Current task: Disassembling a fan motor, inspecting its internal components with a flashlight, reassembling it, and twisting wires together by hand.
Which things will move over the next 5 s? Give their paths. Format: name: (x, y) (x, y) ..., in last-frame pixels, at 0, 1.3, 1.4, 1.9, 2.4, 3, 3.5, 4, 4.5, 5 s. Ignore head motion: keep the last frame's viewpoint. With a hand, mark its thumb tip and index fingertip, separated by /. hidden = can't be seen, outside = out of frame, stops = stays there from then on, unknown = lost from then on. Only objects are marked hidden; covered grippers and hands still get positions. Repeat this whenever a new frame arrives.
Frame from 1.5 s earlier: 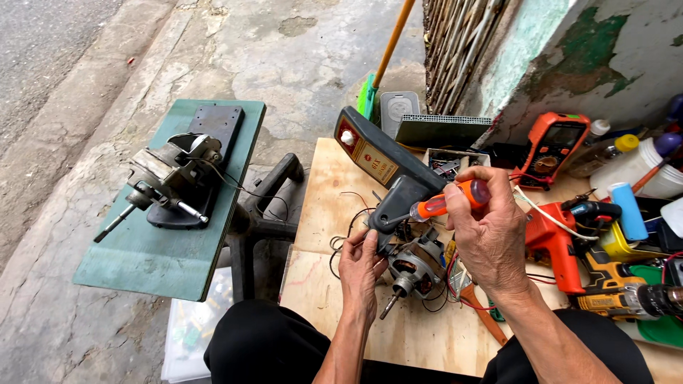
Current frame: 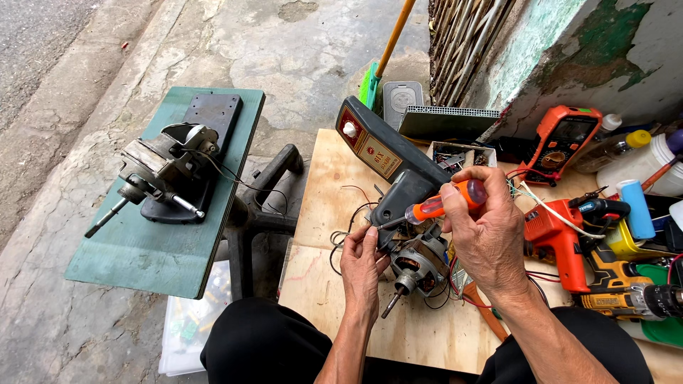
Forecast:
orange-handled screwdriver: (440, 205) (432, 209) (433, 211) (434, 214) (434, 216) (423, 217) (425, 212) (423, 206) (425, 207) (432, 206)
left hand: (371, 231)/(371, 229) (371, 231)/(372, 229) (371, 231)/(371, 229) (372, 231)/(373, 229) (371, 231)/(372, 230) (385, 235)/(373, 226) stops
right hand: (446, 189)/(456, 183) (436, 197)/(442, 190) (436, 197)/(445, 192) (438, 198)/(447, 195) (423, 219)/(448, 202) (424, 207)/(430, 203) (423, 212)/(442, 197) (417, 194)/(441, 178) (417, 193)/(439, 182) (432, 210)/(438, 189)

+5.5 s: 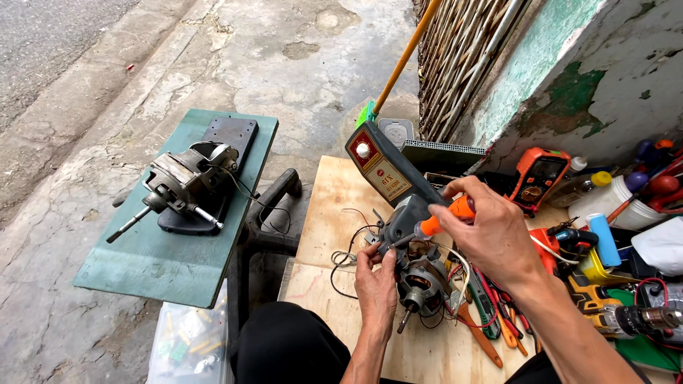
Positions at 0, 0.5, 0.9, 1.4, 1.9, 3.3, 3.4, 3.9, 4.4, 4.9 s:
orange-handled screwdriver: (435, 224) (443, 237) (448, 253) (460, 237) (479, 231) (477, 238) (478, 234) (465, 236) (492, 254) (528, 259)
fan motor with dark grey plastic mount: (407, 222) (411, 221) (412, 225) (413, 224) (415, 223) (411, 223) (412, 223) (408, 224) (407, 228) (393, 231)
left hand: (390, 251)/(384, 247) (397, 251)/(388, 245) (398, 252)/(389, 247) (399, 251)/(390, 245) (400, 250)/(390, 244) (394, 251)/(385, 246) (395, 250)/(386, 244) (392, 251)/(384, 246) (389, 252)/(382, 248) (364, 255)/(365, 258)
right hand: (434, 210)/(447, 200) (451, 216)/(460, 229) (453, 251)/(457, 234) (454, 235)/(461, 218) (467, 227)/(470, 215) (444, 227)/(446, 207) (449, 225)/(454, 207) (436, 231)/(449, 201) (431, 231)/(455, 232) (506, 264)/(518, 249)

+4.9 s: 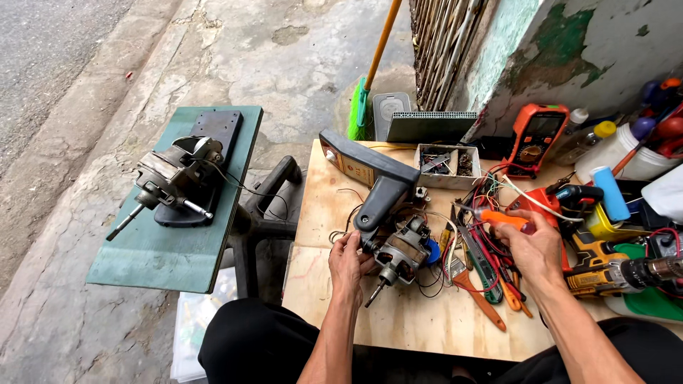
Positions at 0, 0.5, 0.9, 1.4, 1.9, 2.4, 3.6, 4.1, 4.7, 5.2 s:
orange-handled screwdriver: (495, 218) (456, 222) (477, 252) stops
fan motor with dark grey plastic mount: (383, 206) (381, 207) (380, 204) (377, 208) (403, 217) (402, 218) (388, 215) (377, 208) (394, 204) (401, 212)
left hand: (356, 232)/(358, 236) (359, 231)/(356, 233) (361, 228)/(367, 240) (356, 229)/(376, 243) (372, 233)/(378, 241) (370, 238)/(380, 247) (363, 225)/(391, 252) (365, 237)/(391, 245) (369, 221)/(396, 231) (344, 228)/(378, 239)
right hand: (497, 227)/(510, 211) (441, 237)/(438, 239) (421, 243)/(423, 252) (398, 278)/(406, 267) (447, 251)/(416, 254) (464, 241)/(457, 232) (442, 257)/(429, 264) (486, 212)/(478, 195) (488, 214)/(454, 210) (396, 225)/(401, 211)

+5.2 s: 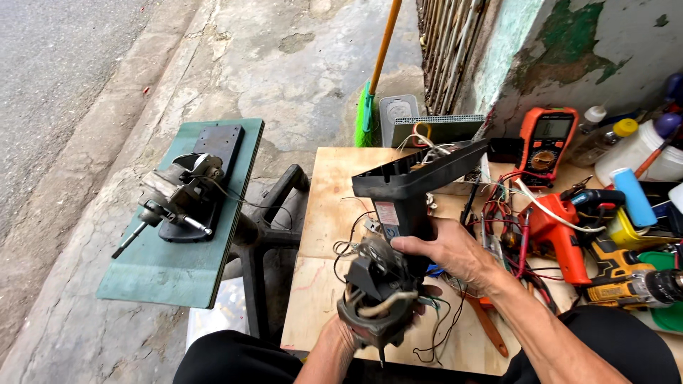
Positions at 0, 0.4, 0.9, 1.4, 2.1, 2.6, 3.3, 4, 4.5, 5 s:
piece of green insulating tape: hidden (345, 270) (345, 270) (345, 270) (358, 262) (366, 257) hidden hidden hidden (354, 252)
left hand: (344, 243)/(381, 253) (316, 249)/(352, 259) (344, 233)/(340, 238) (372, 264)/(372, 267) (387, 264)/(388, 270) (371, 242)/(375, 247) (375, 235)/(373, 242) (376, 235)/(376, 243) (376, 244)/(375, 241) (368, 239)/(373, 247)
right hand: (392, 244)/(401, 227) (376, 240)/(404, 245) (386, 224)/(423, 242) (391, 224)/(427, 243) (379, 253)/(376, 257) (389, 249)/(383, 261) (380, 248)/(379, 246) (381, 246)/(377, 249) (382, 241)/(375, 244) (379, 245)/(380, 255)

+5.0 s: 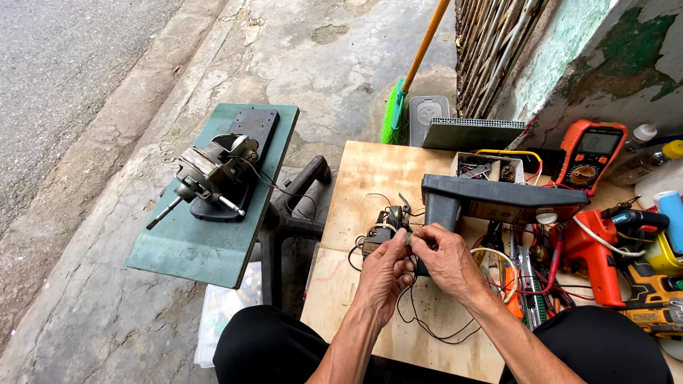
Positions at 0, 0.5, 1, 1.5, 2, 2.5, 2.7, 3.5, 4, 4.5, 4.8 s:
piece of green insulating tape: (409, 239) (409, 239) (411, 237) (409, 239) (416, 232) (424, 288) stops
left hand: (404, 232)/(406, 241) (402, 236)/(412, 238) (403, 235)/(407, 243) (398, 231)/(407, 242) (389, 239)/(392, 243) (394, 248)/(396, 237) (397, 250)/(398, 243) (396, 246)/(399, 236) (401, 228)/(405, 226) (398, 223)/(402, 231) (402, 227)/(404, 230)
right hand: (412, 239)/(413, 249) (416, 236)/(413, 245) (418, 235)/(416, 244) (420, 235)/(420, 239) (429, 229)/(423, 233) (441, 240)/(458, 260) (411, 239)/(409, 235) (412, 246)/(407, 246) (412, 246)/(408, 247) (412, 238)/(413, 237) (409, 236)/(404, 237)

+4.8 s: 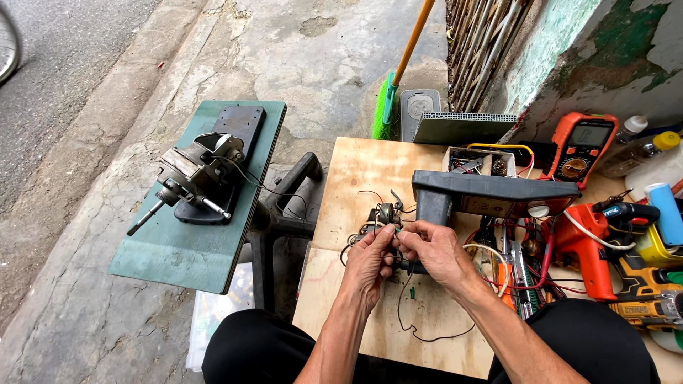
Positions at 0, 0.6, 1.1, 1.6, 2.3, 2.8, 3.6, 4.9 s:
left hand: (392, 225)/(394, 228) (392, 228)/(394, 237) (392, 231)/(391, 233) (398, 233)/(390, 237) (396, 239)/(391, 233) (393, 227)/(390, 229) (393, 213)/(399, 223) (407, 248)/(411, 239)

